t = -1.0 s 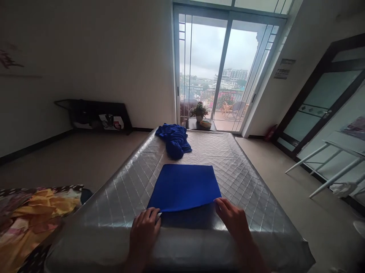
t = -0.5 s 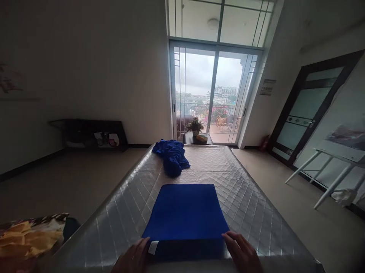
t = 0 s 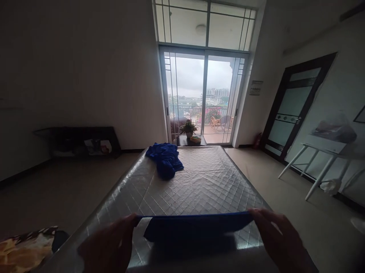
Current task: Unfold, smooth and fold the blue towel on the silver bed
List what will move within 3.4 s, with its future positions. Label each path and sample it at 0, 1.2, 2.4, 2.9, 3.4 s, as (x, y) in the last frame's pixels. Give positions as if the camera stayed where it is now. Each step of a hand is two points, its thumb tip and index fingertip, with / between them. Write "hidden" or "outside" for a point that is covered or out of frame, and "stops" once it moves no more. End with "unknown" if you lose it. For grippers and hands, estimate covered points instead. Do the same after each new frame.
folded blue towel with white tag: (193, 231) (204, 161) stops
right hand: (256, 217)/(249, 208) (224, 165)/(221, 165) (189, 168)/(186, 169) (168, 168)/(168, 167) (156, 175)/(152, 176)

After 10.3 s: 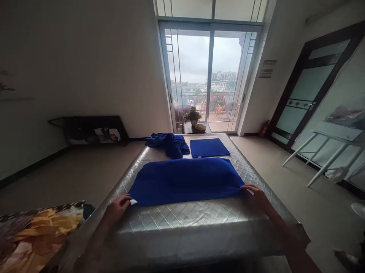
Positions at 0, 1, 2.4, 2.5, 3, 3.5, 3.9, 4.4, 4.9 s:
long blue towel: (186, 180) (189, 190) stops
right hand: (244, 189)/(241, 189) (235, 194)/(232, 193) (229, 169)/(232, 165) (229, 169)/(232, 165) (215, 168)/(216, 163) (208, 170)/(210, 165) (231, 162)/(232, 158) unknown

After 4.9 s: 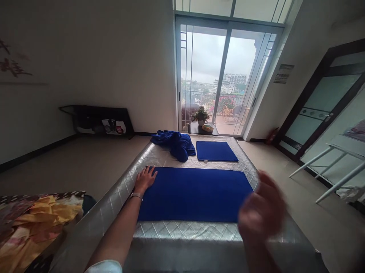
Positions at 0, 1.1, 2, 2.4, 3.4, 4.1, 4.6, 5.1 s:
left hand: (157, 172)/(154, 167) (156, 172)/(153, 167) (174, 173)/(172, 168) (158, 171)/(155, 166) (159, 171)/(156, 166) (158, 171)/(155, 166) (159, 171)/(154, 166) (176, 165)/(174, 164)

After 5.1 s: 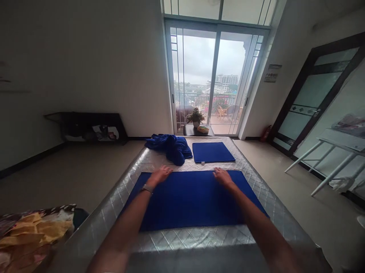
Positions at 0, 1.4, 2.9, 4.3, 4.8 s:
left hand: (172, 170)/(171, 169) (155, 178)/(151, 172) (146, 199)/(139, 189) (144, 197)/(141, 189) (201, 213)/(198, 197)
right hand: (213, 174)/(213, 168) (236, 176)/(239, 170) (240, 189)/(244, 182) (242, 204)/(248, 194) (242, 204)/(247, 195)

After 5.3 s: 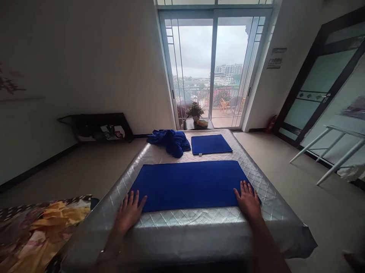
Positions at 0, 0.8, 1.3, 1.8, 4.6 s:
right hand: (235, 190)/(242, 182) (215, 186)/(220, 179) (198, 189)/(203, 180) (238, 189)/(245, 181) (232, 176)/(237, 170)

